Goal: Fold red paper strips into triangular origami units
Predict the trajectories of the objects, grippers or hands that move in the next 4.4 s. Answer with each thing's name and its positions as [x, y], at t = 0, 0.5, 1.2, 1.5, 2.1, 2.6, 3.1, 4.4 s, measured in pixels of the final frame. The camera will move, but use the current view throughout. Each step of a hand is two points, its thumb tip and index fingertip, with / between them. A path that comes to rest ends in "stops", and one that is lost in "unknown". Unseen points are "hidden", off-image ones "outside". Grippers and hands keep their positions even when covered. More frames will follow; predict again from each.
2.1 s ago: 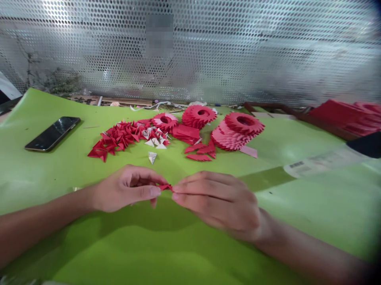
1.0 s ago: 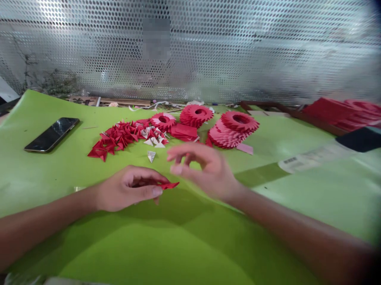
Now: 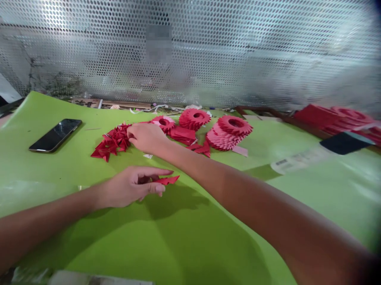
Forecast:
chain of red origami units: [166, 180] [163, 189] [156, 194] [164, 192] [160, 193] [160, 193] [161, 188] [157, 179]
red triangular origami unit: hidden [170, 152] [171, 172] [171, 179] [164, 179] [163, 177] [160, 182] [167, 177]
left hand: [166, 187]/[169, 174] [162, 194]/[172, 179] [162, 200]/[163, 192] [166, 188]/[159, 178] [158, 181]/[153, 191] [158, 180]/[151, 193] [162, 186]/[155, 192] [153, 171]/[155, 176]
right hand: [131, 137]/[132, 140] [166, 156]/[170, 155] [170, 176]/[169, 174] [168, 184]/[168, 178] [163, 184]/[162, 184] [163, 182]/[161, 178] [163, 182]/[162, 184] [165, 179]/[164, 178]

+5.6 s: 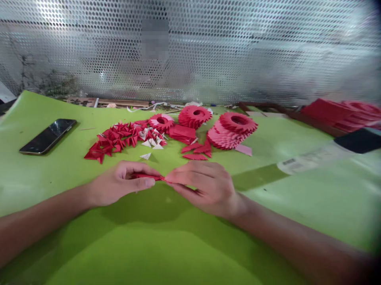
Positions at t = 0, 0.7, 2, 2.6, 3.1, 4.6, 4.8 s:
chain of red origami units: [150, 177] [151, 177] [165, 167] hidden hidden [190, 150] [190, 150]
red triangular origami unit: [163, 179] [161, 179] [179, 156] hidden hidden hidden hidden
left hand: [156, 182]/[160, 179] [157, 181]/[159, 180] [161, 190]/[162, 167] [123, 152]/[117, 144] [121, 148]/[121, 149] [160, 194]/[163, 182] [159, 192]/[164, 176]
right hand: [169, 181]/[166, 182] [167, 186]/[167, 186] [177, 160]/[174, 158] [155, 147]/[153, 144] [130, 144]/[130, 146] [162, 191]/[163, 189] [168, 187]/[163, 184]

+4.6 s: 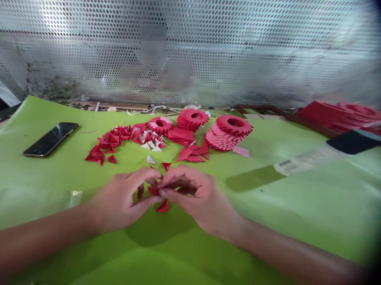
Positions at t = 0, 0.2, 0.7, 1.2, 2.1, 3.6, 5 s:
red triangular origami unit: [155, 189] [158, 187] [163, 190] [169, 189] [181, 187] hidden [183, 183]
red triangular origami unit: [163, 207] [163, 207] [163, 207] [163, 207] [163, 207] [154, 177] [154, 193]
red triangular origami unit: hidden hidden hidden hidden [156, 190] [147, 161] [147, 161]
left hand: [159, 194]/[162, 183] [158, 193]/[163, 178] [154, 186]/[160, 191] [154, 194]/[168, 196] [157, 201]/[164, 189] [155, 182]/[150, 188] [152, 197]/[144, 202]
right hand: [160, 192]/[161, 189] [166, 187]/[161, 184] [166, 190]/[160, 184] [159, 209]/[162, 195] [178, 193]/[178, 199] [185, 174]/[190, 193] [176, 187]/[186, 197]

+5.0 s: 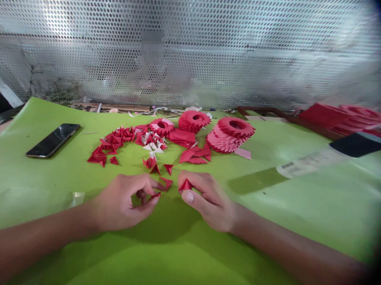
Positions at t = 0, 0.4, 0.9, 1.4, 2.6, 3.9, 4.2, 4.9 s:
red triangular origami unit: [186, 185] [186, 181] [173, 181] hidden [174, 187] [172, 190] [170, 193] [166, 187]
red triangular origami unit: [156, 196] [166, 198] [164, 195] [163, 189] [161, 185] [161, 187] [163, 193] [158, 186]
left hand: [154, 199]/[146, 204] [159, 195]/[165, 200] [159, 196]/[159, 202] [156, 192]/[155, 197] [157, 186]/[156, 188] [155, 188]/[151, 194] [160, 196]/[158, 198] [159, 187]/[159, 192]
right hand: [178, 189]/[188, 200] [177, 181]/[185, 199] [171, 183]/[166, 188] [173, 180]/[177, 198] [178, 188]/[175, 185] [178, 189]/[176, 190] [174, 194]/[169, 190] [174, 182]/[169, 184]

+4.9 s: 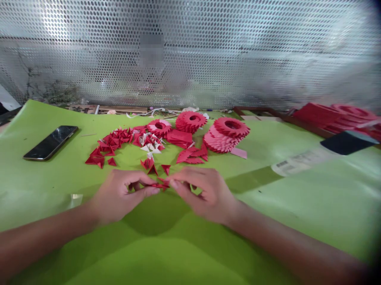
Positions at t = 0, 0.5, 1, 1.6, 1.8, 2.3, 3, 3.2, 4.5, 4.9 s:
red triangular origami unit: [163, 187] [161, 187] [161, 189] [156, 180] [157, 179] [160, 192] [158, 194] stops
red triangular origami unit: [155, 186] [153, 186] [152, 187] [147, 180] [147, 179] [152, 193] hidden hidden hidden hidden
red triangular origami unit: [164, 181] [165, 182] [161, 198] [160, 204] [171, 194] [175, 180] [171, 197] [171, 196] [167, 190] [165, 191]
left hand: [156, 187]/[156, 192] [155, 189]/[156, 190] [155, 190]/[158, 191] [153, 182]/[154, 185] [153, 181]/[153, 183] [151, 190]/[148, 194] [150, 193]/[150, 194] [151, 193]/[151, 195] [149, 185]/[149, 190] [153, 191]/[151, 194]
right hand: [171, 182]/[166, 184] [170, 184]/[164, 181] [169, 191]/[167, 193] [162, 209]/[157, 205] [163, 200]/[167, 197] [175, 182]/[166, 178] [172, 198]/[169, 195] [171, 197]/[168, 197] [172, 189]/[164, 191] [169, 188]/[165, 192]

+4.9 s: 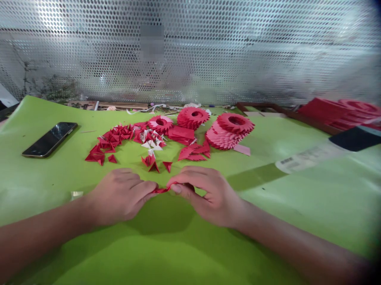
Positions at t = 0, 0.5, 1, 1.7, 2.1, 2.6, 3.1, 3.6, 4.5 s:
red triangular origami unit: [167, 189] [167, 189] [166, 183] [166, 197] [164, 195] [161, 194] [157, 194] [158, 192] [160, 187]
red triangular origami unit: [154, 166] [154, 166] [154, 166] [156, 173] [158, 178] [161, 187] [157, 185] [159, 191] [176, 174]
left hand: [155, 188]/[152, 191] [158, 192]/[151, 200] [157, 189]/[144, 203] [161, 200]/[142, 210] [160, 199]/[146, 208] [159, 194]/[156, 202] [156, 196]/[159, 202] [159, 195]/[158, 203] [158, 186]/[159, 187]
right hand: [172, 185]/[167, 189] [172, 189]/[166, 187] [171, 182]/[168, 187] [170, 172]/[153, 168] [164, 177]/[163, 179] [167, 189]/[162, 192] [163, 190]/[152, 186] [157, 193]/[159, 193] [178, 177]/[169, 172]

